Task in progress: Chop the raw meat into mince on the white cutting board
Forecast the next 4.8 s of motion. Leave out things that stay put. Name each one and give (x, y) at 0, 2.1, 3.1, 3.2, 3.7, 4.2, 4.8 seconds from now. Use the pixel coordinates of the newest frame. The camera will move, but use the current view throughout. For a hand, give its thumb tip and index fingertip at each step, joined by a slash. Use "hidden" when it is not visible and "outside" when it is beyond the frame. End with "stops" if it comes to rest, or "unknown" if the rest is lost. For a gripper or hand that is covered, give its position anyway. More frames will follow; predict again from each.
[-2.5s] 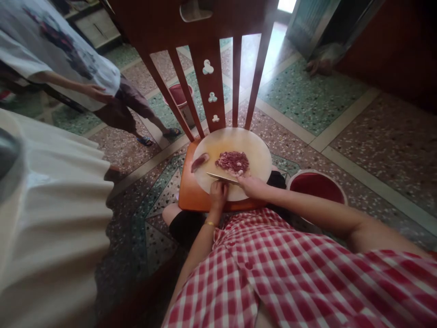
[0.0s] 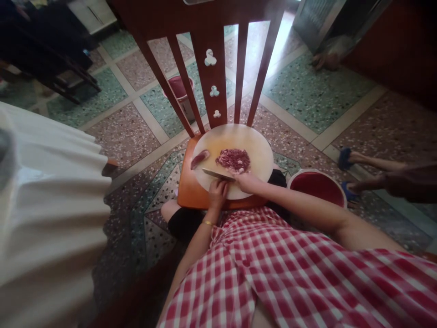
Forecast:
steel kitchen knife: (220, 176) (210, 181) (207, 176) (210, 176) (212, 179) (229, 181) (220, 182)
right hand: (236, 181)/(231, 175) (227, 185)/(222, 181) (228, 182)/(224, 179) (230, 180)/(224, 176) (232, 186)/(229, 184) (249, 188)/(243, 183) (241, 189)/(239, 189)

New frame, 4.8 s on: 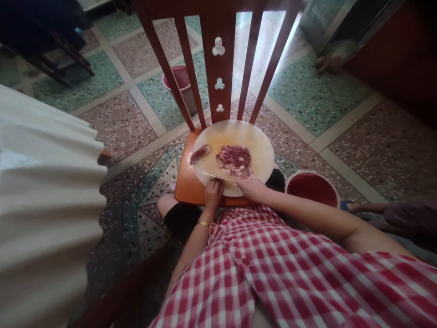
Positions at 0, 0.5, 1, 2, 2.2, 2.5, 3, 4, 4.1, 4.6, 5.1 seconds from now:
steel kitchen knife: (221, 178) (213, 175) (221, 178) (221, 179) (209, 175) (218, 176) (212, 180) (236, 167) (234, 162) (224, 174) (237, 166)
chunk of raw meat: (200, 153) (200, 153) (200, 153) (200, 153) (200, 153) (200, 153) (200, 153) (205, 152) (204, 150) (201, 153) (216, 173)
left hand: (221, 184)/(223, 181) (221, 183)/(222, 182) (221, 184)/(221, 182) (220, 185)/(221, 182) (221, 185)/(221, 184) (220, 186)/(222, 183) (219, 186)/(220, 184) (208, 152)/(211, 150) (204, 149)/(208, 146) (202, 156)/(201, 152) (217, 174)/(219, 172)
right hand: (242, 186)/(239, 186) (235, 183)/(230, 180) (241, 186)/(239, 185) (239, 187)/(238, 187) (227, 182)/(224, 182) (235, 181)/(231, 177) (232, 187)/(227, 184) (255, 169)/(254, 168) (254, 162)/(251, 161) (238, 178)/(238, 178) (252, 178)/(250, 176)

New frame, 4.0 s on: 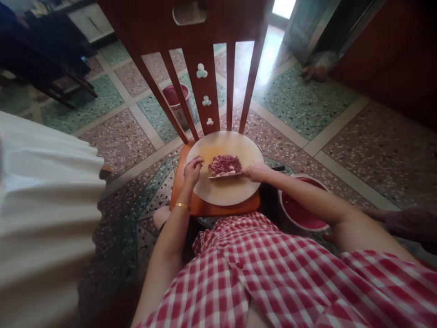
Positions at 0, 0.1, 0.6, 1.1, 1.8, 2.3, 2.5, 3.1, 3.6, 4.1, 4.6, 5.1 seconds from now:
steel kitchen knife: (227, 176) (225, 171) (216, 184) (228, 176) (219, 180) (203, 174) (224, 175) (208, 176) (218, 174) (200, 173) (216, 177) (201, 177)
chunk of raw meat: (197, 163) (197, 162) (195, 164) (210, 183) (216, 183) (213, 182) (217, 183) (216, 184) stops
left hand: (200, 164)/(203, 161) (196, 160)/(200, 157) (195, 167)/(195, 163) (210, 184)/(212, 182) (218, 186)/(221, 182) stops
right hand: (246, 177)/(245, 176) (244, 171)/(241, 169) (229, 187)/(230, 186) (244, 186)/(242, 184) (238, 190)/(231, 180) (223, 182)/(222, 182) (239, 183)/(232, 176) (224, 183)/(221, 179) (239, 184)/(233, 177) (218, 181)/(215, 179) (236, 186)/(231, 179) (220, 182)/(216, 179)

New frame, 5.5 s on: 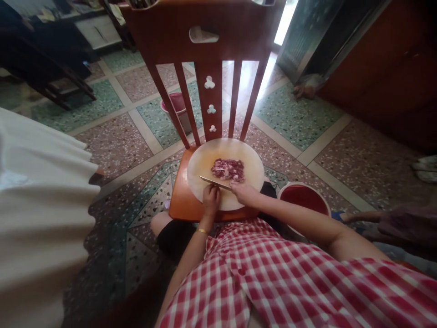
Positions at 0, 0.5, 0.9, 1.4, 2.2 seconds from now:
steel kitchen knife: (217, 183) (202, 178) (221, 181) (201, 179) (209, 183)
right hand: (236, 191)/(231, 186) (219, 187)/(215, 184) (239, 189)/(234, 182) (218, 187)/(216, 186) (227, 191)/(224, 189)

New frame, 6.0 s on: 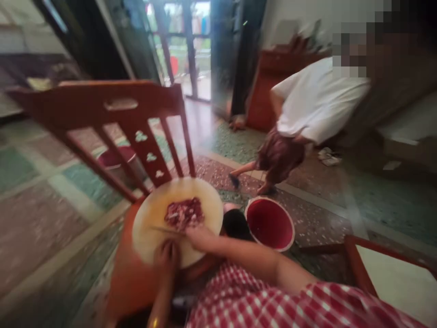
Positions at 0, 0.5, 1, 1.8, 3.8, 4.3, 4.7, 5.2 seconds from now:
steel kitchen knife: (171, 231) (169, 236) (161, 243) (173, 237) (177, 237) (171, 238) (159, 239) (186, 224)
chunk of raw meat: hidden (168, 246) (170, 248) (169, 246) (169, 244) (167, 244) (162, 239) (175, 238)
right hand: (193, 239)/(190, 234) (189, 238)/(188, 234) (184, 243)/(181, 241) (194, 237)/(194, 233) (200, 243)/(196, 240) (197, 245)/(192, 242) (178, 243)/(175, 240) (201, 230)/(201, 228)

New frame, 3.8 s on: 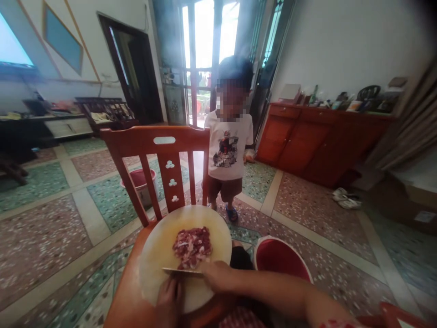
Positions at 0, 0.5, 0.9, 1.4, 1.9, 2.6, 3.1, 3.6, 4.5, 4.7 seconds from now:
steel kitchen knife: (186, 272) (180, 272) (168, 271) (196, 256) (190, 271) (193, 260) (179, 266) (192, 262) (170, 276) (192, 264)
chunk of raw meat: (175, 280) (173, 279) (169, 272) (183, 273) (181, 276) (181, 276) (182, 275) (180, 274) (177, 282) (180, 277)
left hand: (178, 283)/(180, 279) (177, 289)/(179, 279) (174, 284)/(175, 272) (186, 276)/(188, 269) (186, 280)/(189, 274) (187, 278)/(189, 273) (186, 279)/(187, 275) stops
right hand: (209, 284)/(205, 279) (206, 285)/(200, 281) (187, 279)/(183, 275) (212, 267)/(211, 264) (212, 284)/(209, 280) (213, 277)/(206, 263) (201, 275)/(197, 273) (211, 275)/(206, 266) (193, 277)/(190, 275) (211, 279)/(206, 264)

